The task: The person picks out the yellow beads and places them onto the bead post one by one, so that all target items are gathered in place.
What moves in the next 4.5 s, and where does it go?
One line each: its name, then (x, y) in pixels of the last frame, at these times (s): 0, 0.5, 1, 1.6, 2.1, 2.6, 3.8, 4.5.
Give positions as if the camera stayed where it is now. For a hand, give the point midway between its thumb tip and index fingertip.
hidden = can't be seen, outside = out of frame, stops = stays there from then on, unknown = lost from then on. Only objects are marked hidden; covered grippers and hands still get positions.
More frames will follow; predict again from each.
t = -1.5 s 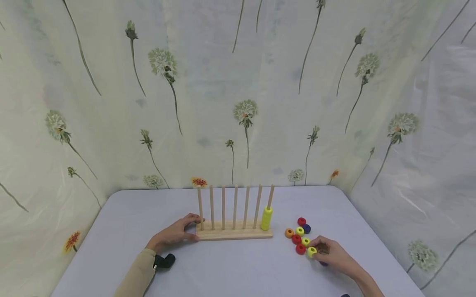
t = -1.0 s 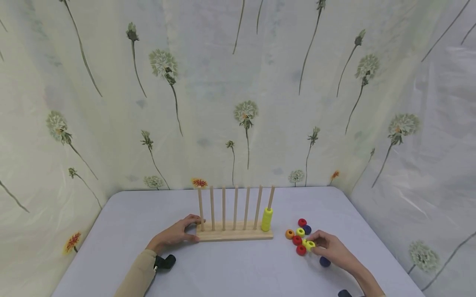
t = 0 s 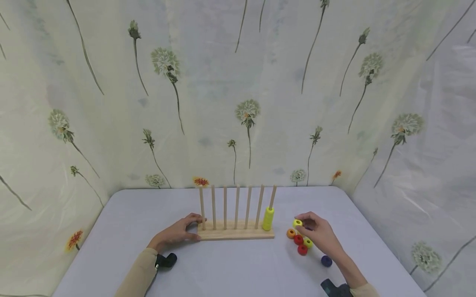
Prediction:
yellow bead: (297, 224) (290, 215) (286, 198) (281, 183) (277, 181) (276, 182) (274, 193) (271, 207)
right hand: (301, 220) (295, 211) (292, 195) (288, 182) (283, 179) stops

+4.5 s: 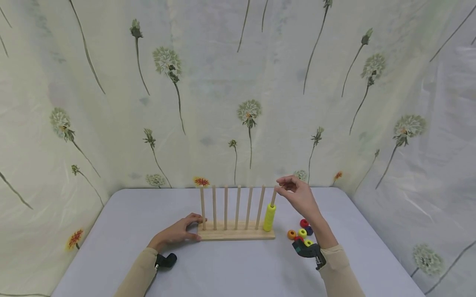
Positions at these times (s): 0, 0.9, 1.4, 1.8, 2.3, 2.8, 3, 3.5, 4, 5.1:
right hand: (284, 183) (297, 202) (306, 218) (318, 226) (319, 229) (316, 234) (315, 237) stops

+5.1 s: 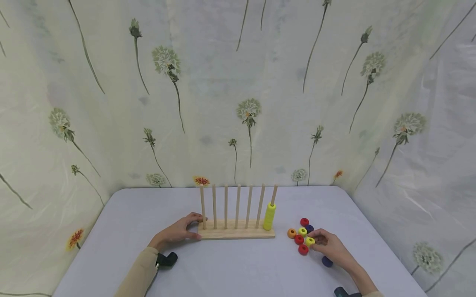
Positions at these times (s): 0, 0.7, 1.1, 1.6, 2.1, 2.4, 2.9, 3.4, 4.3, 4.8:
yellow bead: (310, 241) (305, 238) (299, 235) (294, 231) (290, 217) (289, 208) (286, 192) (282, 182) (278, 182) (277, 183)
right hand: (315, 238) (310, 234) (304, 231) (300, 225) (297, 214) (295, 205) (292, 190) (288, 180) (284, 180) (283, 181)

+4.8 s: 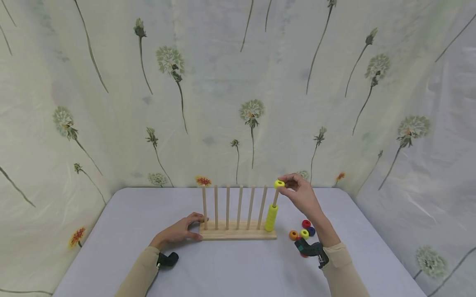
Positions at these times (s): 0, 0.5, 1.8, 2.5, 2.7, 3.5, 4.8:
yellow bead: (279, 184) (275, 203) stops
right hand: (286, 182) (286, 183) (297, 190) (308, 204) (310, 208) (315, 219) (314, 231)

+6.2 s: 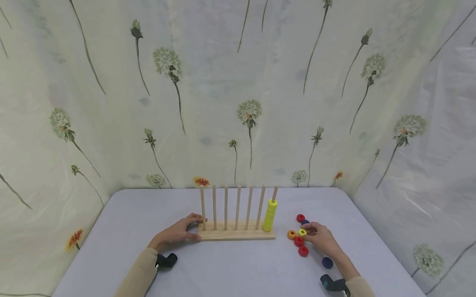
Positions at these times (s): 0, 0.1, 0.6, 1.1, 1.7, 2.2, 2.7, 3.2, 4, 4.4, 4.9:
yellow bead: (302, 233) (302, 232) (303, 232) (305, 228) (302, 225) (296, 226) (291, 220) (289, 203) (283, 184) (280, 182) (278, 183)
right hand: (308, 230) (308, 230) (309, 229) (311, 224) (307, 222) (300, 223) (297, 216) (296, 200) (290, 181) (287, 180) (286, 180)

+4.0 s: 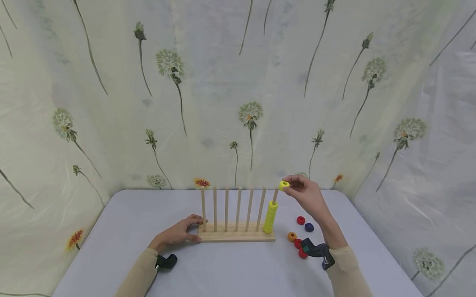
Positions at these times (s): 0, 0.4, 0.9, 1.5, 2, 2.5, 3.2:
yellow bead: (284, 186) (281, 184) (279, 184) (277, 186) (274, 200) stops
right hand: (291, 183) (287, 182) (286, 182) (285, 184) (284, 184) (285, 185) (294, 192)

